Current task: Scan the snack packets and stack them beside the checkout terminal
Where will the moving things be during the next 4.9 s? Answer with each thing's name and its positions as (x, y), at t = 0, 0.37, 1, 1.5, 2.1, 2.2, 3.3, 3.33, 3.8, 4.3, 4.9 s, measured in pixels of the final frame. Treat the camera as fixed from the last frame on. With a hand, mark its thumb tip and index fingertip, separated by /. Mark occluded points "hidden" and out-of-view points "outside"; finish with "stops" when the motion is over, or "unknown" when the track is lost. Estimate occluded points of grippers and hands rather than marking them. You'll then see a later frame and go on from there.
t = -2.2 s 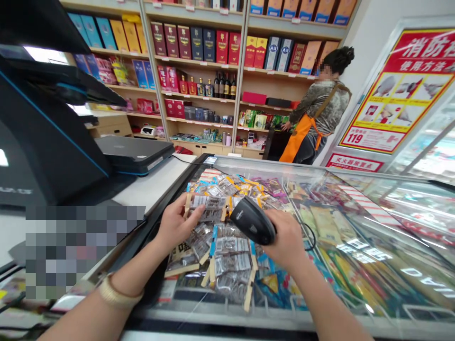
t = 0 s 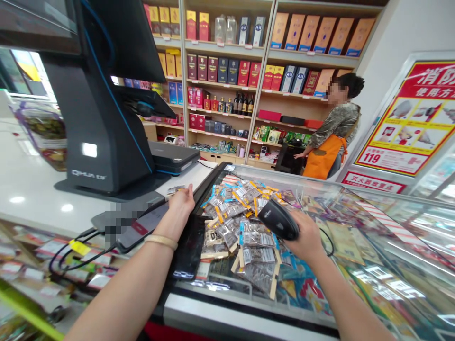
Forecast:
clear snack packet with orange edges: (244, 192) (244, 192) (242, 191) (243, 191) (228, 181) (212, 178) (175, 186) stops
clear snack packet with orange edges: hidden hidden hidden hidden hidden hidden (232, 207) (232, 208) (236, 197) (236, 193) (234, 189)
left hand: (188, 187)/(184, 181) (223, 189)/(225, 184) (237, 202)/(235, 188) (235, 200)/(234, 186) (222, 189)/(217, 179) (212, 186)/(206, 179) (231, 218)/(224, 207) (231, 217)/(224, 207) (232, 208)/(231, 189) (235, 202)/(233, 183) (236, 199)/(231, 191)

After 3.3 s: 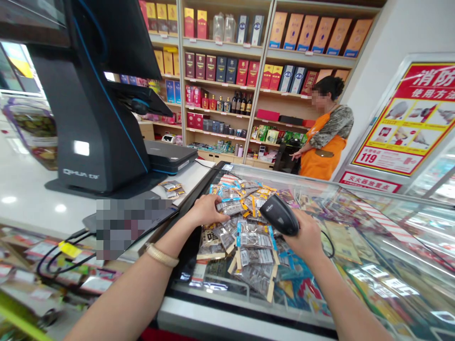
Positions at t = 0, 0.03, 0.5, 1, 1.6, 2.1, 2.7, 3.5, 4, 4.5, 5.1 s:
black handheld barcode scanner: (279, 214) (280, 214) (280, 214) (275, 216) (272, 218) (276, 217) (279, 218) (270, 212) (264, 216) (266, 216) (268, 213)
clear snack packet with orange edges: (229, 207) (229, 208) (233, 197) (233, 193) (232, 189) (188, 184) (169, 186) stops
clear snack packet with blue edges: hidden hidden hidden hidden hidden hidden (212, 200) (189, 178) (207, 183) (197, 181) (144, 182)
left hand: (228, 218)/(221, 207) (228, 217)/(221, 207) (229, 208)/(228, 189) (232, 202)/(230, 183) (233, 199)/(229, 190) (191, 183)/(186, 183) (217, 212)/(209, 200) (204, 180)/(197, 175) (224, 191)/(218, 181) (204, 179)/(199, 181) (216, 193)/(211, 195)
right hand: (284, 225)/(282, 215) (284, 225)/(281, 215) (284, 224)/(281, 214) (281, 228)/(277, 218) (279, 230)/(275, 222) (282, 228)/(277, 218) (283, 227)/(279, 216) (273, 222)/(271, 213) (265, 226)/(265, 217) (267, 226)/(267, 217) (271, 223)/(270, 215)

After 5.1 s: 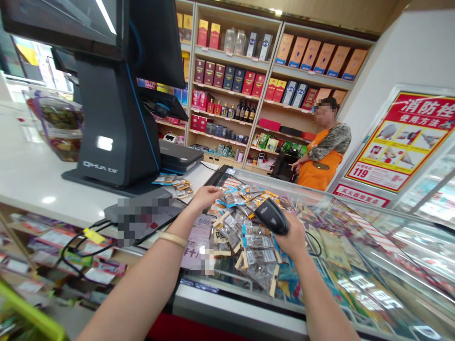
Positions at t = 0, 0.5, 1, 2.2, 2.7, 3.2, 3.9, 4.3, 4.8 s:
clear snack packet with white label: hidden (228, 201) (232, 190) (191, 178) (177, 181) (177, 181) (177, 181) (177, 181) hidden
clear snack packet with blue edges: hidden hidden hidden (229, 197) (233, 196) (232, 196) (234, 187) (233, 188) (192, 180)
left hand: (225, 194)/(219, 196) (236, 213)/(226, 214) (227, 185)/(221, 187) (192, 178)/(190, 181) (228, 195)/(225, 190) (232, 200)/(230, 199) (239, 201)/(235, 192) (240, 201)/(235, 193) (199, 182)/(197, 183)

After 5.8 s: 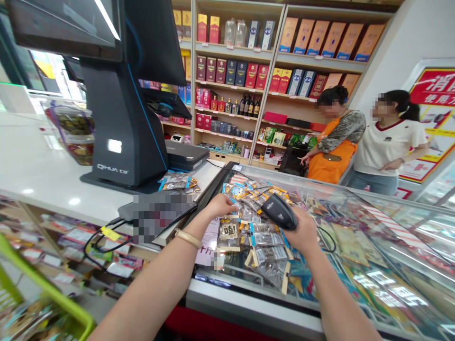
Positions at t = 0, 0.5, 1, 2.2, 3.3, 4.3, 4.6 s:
clear snack packet with blue edges: (233, 196) (227, 188) (240, 193) (175, 181) stops
beige-edged snack packet with black lettering: (229, 233) (229, 233) (229, 233) (229, 233) (231, 184) (242, 180) (245, 182)
left hand: (237, 210)/(232, 207) (221, 180)/(220, 182) (233, 181)/(230, 184) (197, 177)/(196, 174) (230, 182)/(225, 187) (234, 184)/(226, 180) (238, 187)/(228, 182)

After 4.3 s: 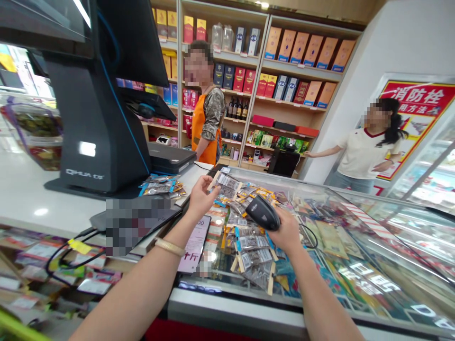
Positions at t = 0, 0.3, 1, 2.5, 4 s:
beige-edged snack packet with black lettering: (226, 184) (230, 185) (167, 180) (159, 179) hidden
clear snack packet with blue edges: hidden hidden (220, 197) (213, 182) (170, 174)
left hand: (220, 188)/(213, 184) (224, 190)/(215, 185) (174, 174)/(172, 180) (204, 183)/(203, 183) (176, 178)/(171, 182)

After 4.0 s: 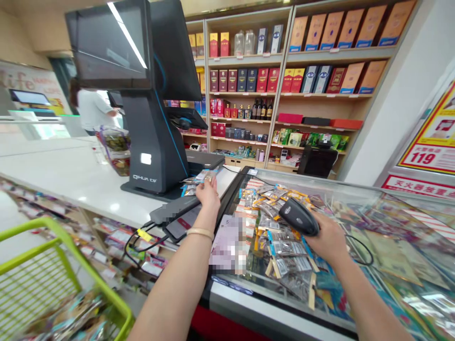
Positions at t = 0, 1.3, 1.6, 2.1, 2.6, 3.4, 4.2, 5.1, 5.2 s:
clear snack packet with orange edges: hidden (261, 202) (263, 203) (252, 187) (262, 185) (201, 180) stops
left hand: (209, 179)/(206, 183) (252, 208)/(256, 204) (256, 206)/(257, 209) (241, 183)/(238, 186) (251, 183)/(244, 186) (206, 176)/(203, 180) unknown

